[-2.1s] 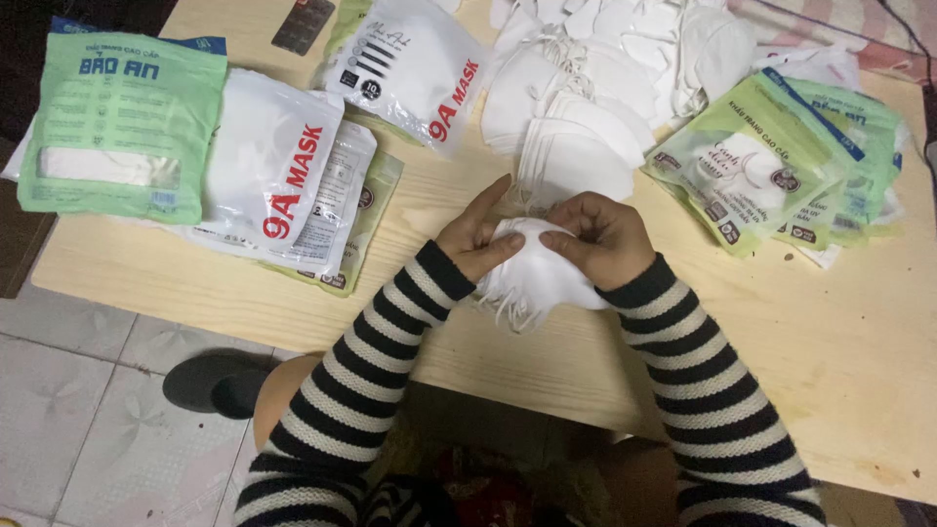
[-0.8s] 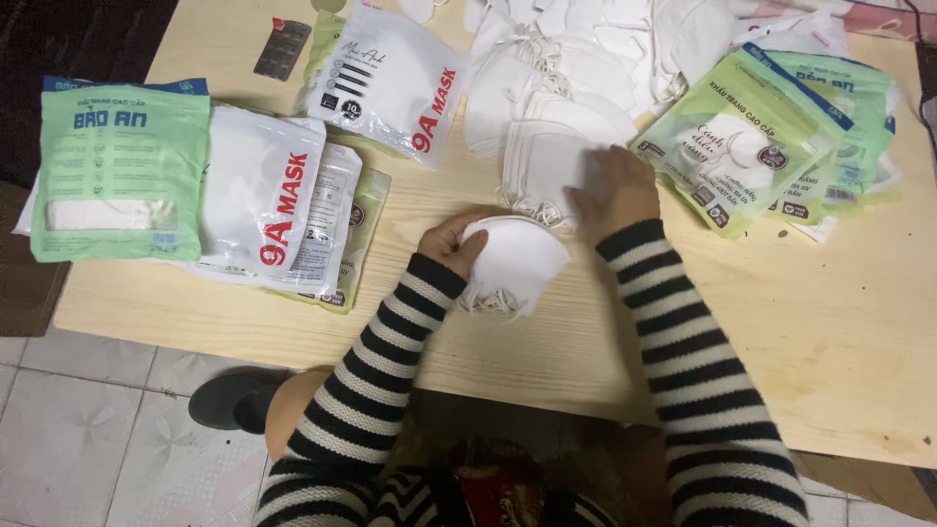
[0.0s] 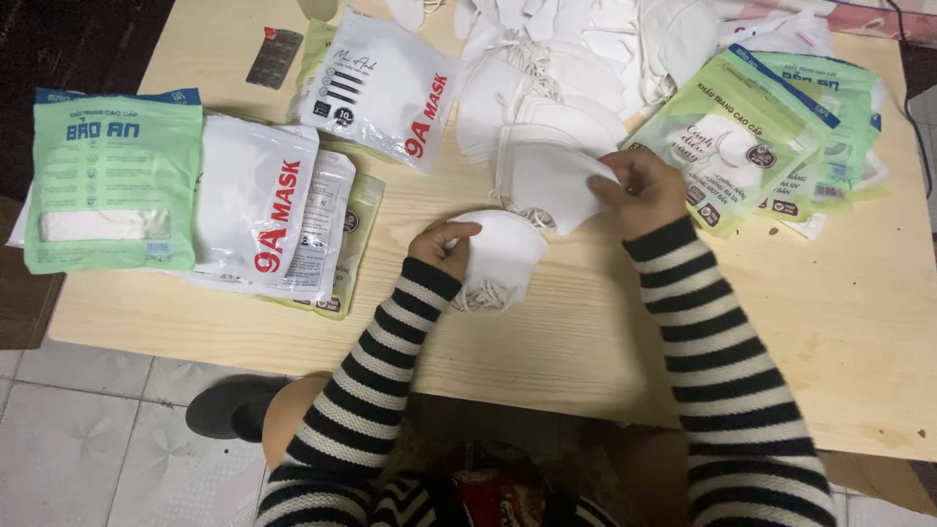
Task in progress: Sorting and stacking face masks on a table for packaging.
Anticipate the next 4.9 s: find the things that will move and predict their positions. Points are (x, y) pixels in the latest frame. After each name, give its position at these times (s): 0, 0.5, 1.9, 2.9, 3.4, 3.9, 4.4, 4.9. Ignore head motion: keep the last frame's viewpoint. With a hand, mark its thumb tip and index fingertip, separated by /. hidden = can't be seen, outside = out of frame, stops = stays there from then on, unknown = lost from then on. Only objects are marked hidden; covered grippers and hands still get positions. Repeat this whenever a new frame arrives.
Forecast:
white folded face mask: (559, 184) (547, 224) (537, 229) (515, 248) hidden hidden hidden hidden
white folded face mask: hidden hidden hidden (552, 166) (551, 165) (568, 157) (508, 237) hidden
left hand: (465, 235)/(478, 225) (462, 213)/(472, 217) (468, 218)/(468, 221) (474, 228)/(474, 230) (461, 218)/(463, 215) (453, 208)/(465, 206) (459, 208)/(470, 205) (467, 211)/(479, 211)
right hand: (589, 179)/(599, 159) (600, 216)/(601, 194) (572, 211)/(580, 201) (555, 213)/(558, 206) (572, 191)/(602, 151) (612, 150)/(622, 145) (541, 219)/(545, 210) (566, 172)/(583, 147)

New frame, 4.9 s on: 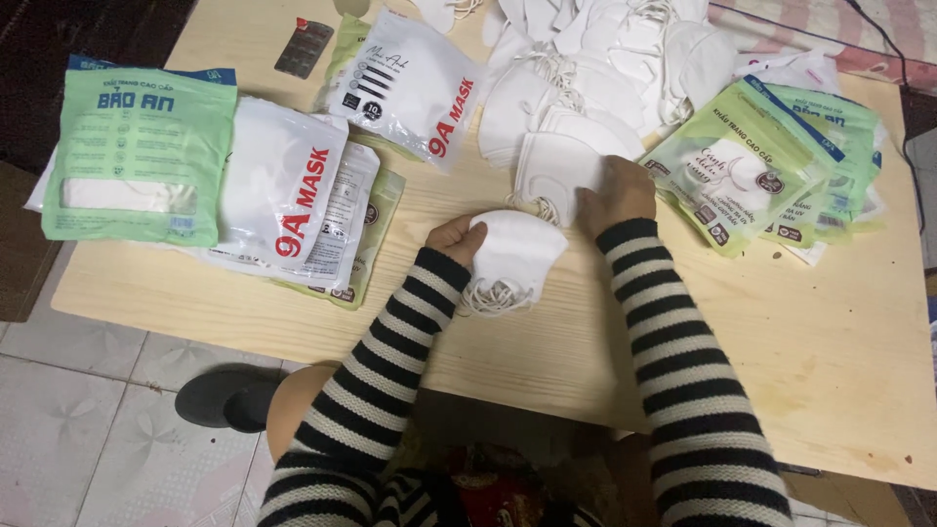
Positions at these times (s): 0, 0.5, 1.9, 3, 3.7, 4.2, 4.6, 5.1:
white folded face mask: (559, 171) (574, 172) (522, 247) hidden hidden hidden hidden hidden
white folded face mask: hidden hidden (560, 170) (521, 244) hidden hidden hidden hidden
small bunch of white face masks: hidden hidden hidden (558, 164) (556, 168) (570, 177) (527, 241) (557, 220)
left hand: (485, 218)/(495, 219) (483, 218)/(491, 216) (486, 217)/(492, 214) (487, 215)/(492, 212) (485, 228)/(491, 198) (486, 217)/(492, 219) (481, 207)/(487, 212) (479, 206)/(483, 201)
right hand: (582, 188)/(601, 165) (613, 166)/(619, 163) (587, 189)/(610, 165) (554, 222)/(558, 216) (589, 173)/(600, 163) (620, 181)/(628, 163) (566, 227)/(571, 215) (603, 205)/(604, 193)

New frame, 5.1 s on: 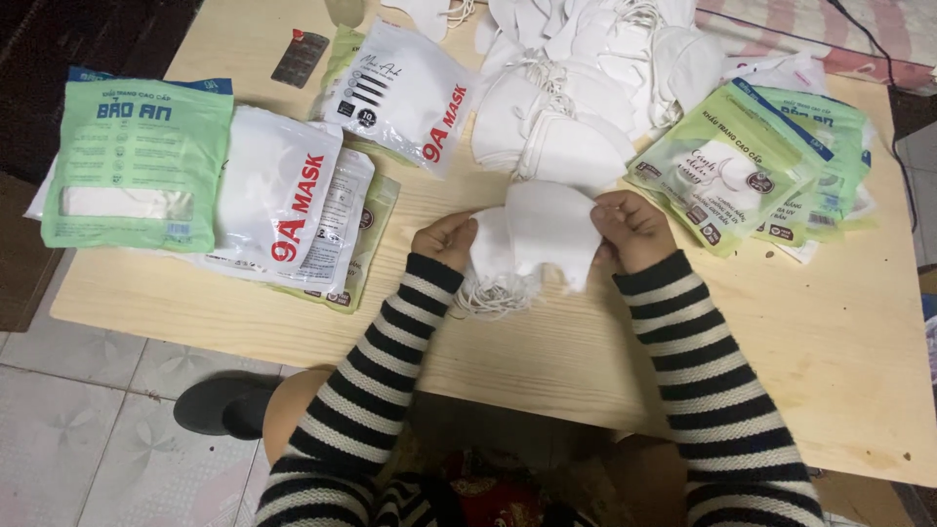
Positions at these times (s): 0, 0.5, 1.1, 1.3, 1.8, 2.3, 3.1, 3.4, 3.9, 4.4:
stack of white face masks: (493, 263) (505, 274) (483, 288) (483, 288) (498, 266) (555, 222) (589, 166) (589, 166) (589, 166) hidden
small bunch of white face masks: (552, 230) (519, 250) (510, 242) (476, 225) (409, 178) (449, 208) (488, 242) (498, 263) (525, 276) (437, 230)
white folded face mask: hidden hidden hidden hidden hidden hidden (585, 228) (540, 276) (532, 272) hidden
left hand: (475, 217)/(478, 211) (481, 221)/(485, 214) (467, 218)/(469, 211) (421, 204)/(429, 193) (342, 183)/(347, 169) (382, 193)/(387, 181) (466, 213)/(479, 205) (486, 228)/(498, 219) (507, 246)/(514, 231) (400, 215)/(397, 193)
right hand: (597, 214)/(598, 202) (561, 229)/(562, 224) (559, 290)/(566, 277) (553, 276)/(560, 253) (496, 267)/(515, 208) (554, 216)/(573, 179) (601, 212)/(609, 202) (550, 250)/(550, 238) (543, 222)/(547, 219) (480, 124)/(499, 81)

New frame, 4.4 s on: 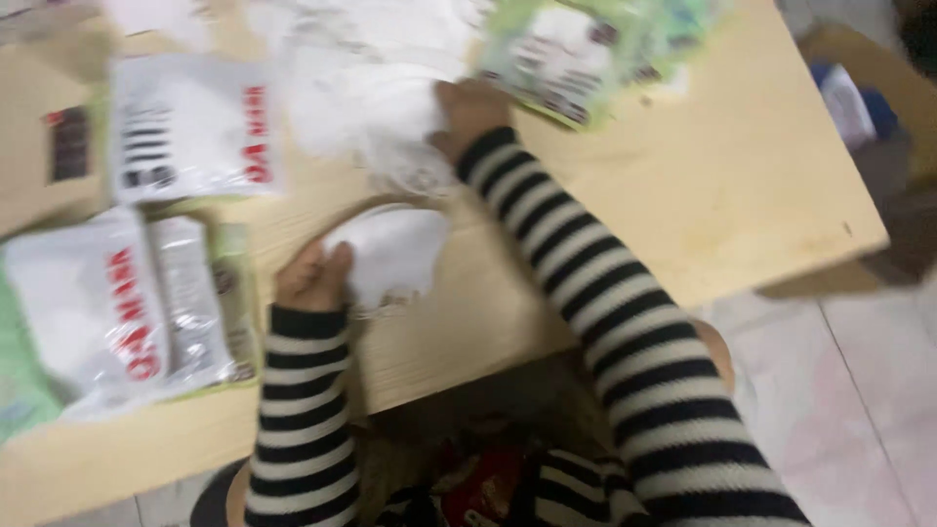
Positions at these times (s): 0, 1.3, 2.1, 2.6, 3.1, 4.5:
small bunch of white face masks: (387, 255) (326, 267) (490, 307) (509, 302) (500, 301) (498, 302)
white folded face mask: (410, 123) (321, 126) (506, 293) hidden hidden hidden
white folded face mask: hidden hidden hidden (551, 199) (548, 202) (501, 296)
left hand: (346, 245)/(342, 223) (280, 260)/(274, 243) (469, 270)/(474, 251) (470, 275)/(471, 256) (463, 282)/(483, 281) (471, 272)/(473, 267)
right hand: (428, 138)/(441, 93) (339, 126)/(338, 114) (509, 267)/(516, 267) (560, 217)/(587, 175) (575, 207)/(588, 187) (559, 213)/(585, 169)

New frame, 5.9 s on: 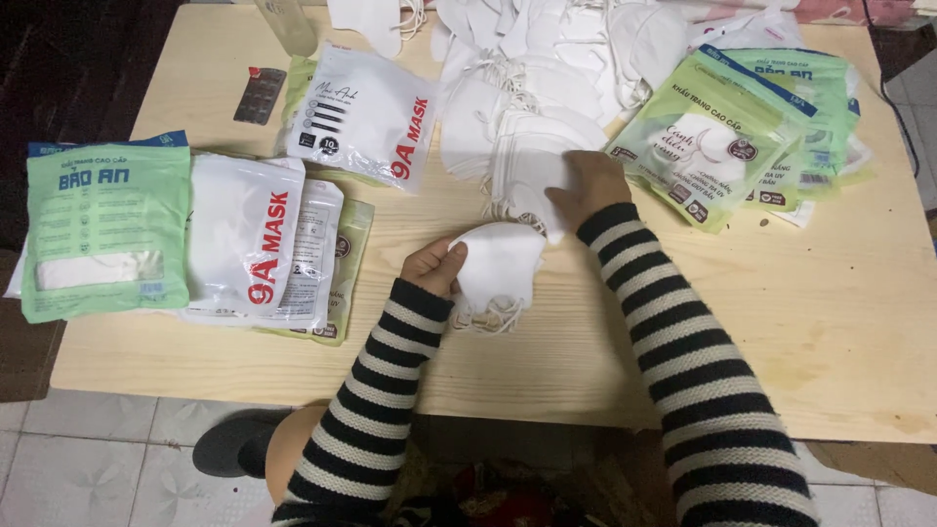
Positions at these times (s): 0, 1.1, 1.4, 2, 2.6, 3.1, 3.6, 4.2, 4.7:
white folded face mask: (542, 179) (505, 265) (503, 268) hidden hidden hidden hidden hidden hidden
white folded face mask: hidden hidden hidden (542, 165) (527, 212) (497, 259) hidden hidden hidden
left hand: (470, 241)/(478, 234) (458, 236)/(469, 228) (470, 242)/(474, 229) (472, 243)/(477, 229) (459, 239)/(465, 225) (452, 229)/(463, 228) (469, 239)/(468, 222) stops
right hand: (551, 190)/(564, 158) (517, 239)/(518, 225) (505, 240)/(507, 232) (546, 194)/(572, 148) (536, 210)/(540, 167) (498, 257)/(501, 219) (545, 185)/(573, 135) (543, 192)/(573, 129) (561, 169)/(568, 157)

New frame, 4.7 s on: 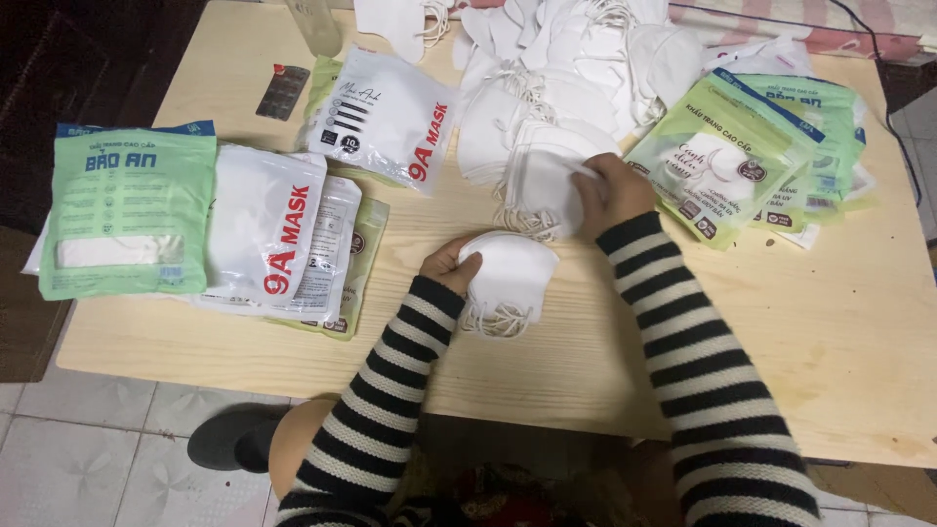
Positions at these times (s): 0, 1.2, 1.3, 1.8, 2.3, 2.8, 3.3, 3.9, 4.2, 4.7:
small bunch of white face masks: (508, 278) (507, 279) (508, 278) (508, 278) (496, 293) (504, 287) (502, 281) (514, 273) (510, 274) (501, 276)
white folded face mask: (553, 184) (513, 270) hidden hidden hidden hidden hidden hidden hidden hidden
white folded face mask: hidden (549, 177) (549, 177) (547, 190) (537, 245) (516, 267) (520, 263) hidden hidden hidden
white folded face mask: hidden hidden hidden hidden hidden hidden (552, 173) (552, 173) (553, 176) (543, 201)
left hand: (477, 246)/(480, 232) (477, 246)/(480, 224) (478, 249)/(480, 224) (475, 262)/(496, 250) (475, 241)/(483, 247) (474, 241)/(481, 244) (469, 235)/(474, 227) (477, 239)/(481, 230) (473, 243)/(476, 236) (466, 239)/(471, 235)
right hand: (575, 181)/(583, 169) (557, 198)/(576, 163) (554, 201)/(579, 154) (576, 183)/(578, 170) (555, 223)/(563, 196) (531, 243)/(536, 229) (539, 236)/(542, 223) (569, 197)/(588, 165) (567, 205)/(595, 163) (554, 204)/(567, 190)

